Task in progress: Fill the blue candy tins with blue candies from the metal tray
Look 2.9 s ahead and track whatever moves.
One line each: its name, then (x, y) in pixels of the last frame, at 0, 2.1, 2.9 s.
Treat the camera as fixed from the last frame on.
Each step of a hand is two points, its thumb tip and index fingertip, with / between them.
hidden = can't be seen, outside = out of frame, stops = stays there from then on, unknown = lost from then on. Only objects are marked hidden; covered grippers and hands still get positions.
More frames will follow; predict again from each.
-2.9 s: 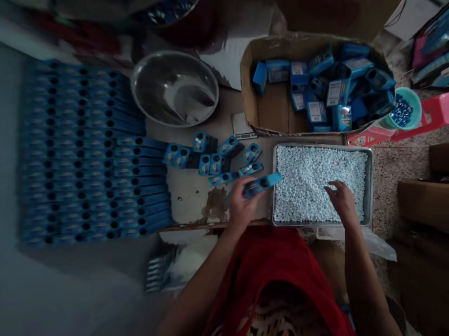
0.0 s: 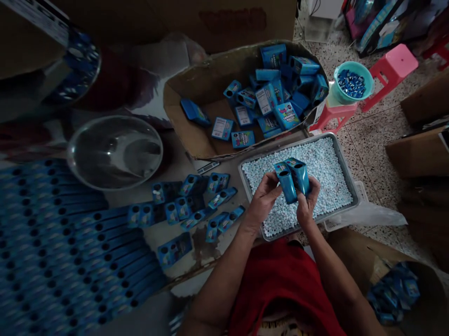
blue candy tin: (300, 175) (282, 187) (280, 195)
blue candy tin: (286, 183) (278, 177) (277, 187)
left hand: (282, 185)/(274, 182) (292, 190)/(276, 179) (291, 200)/(280, 182)

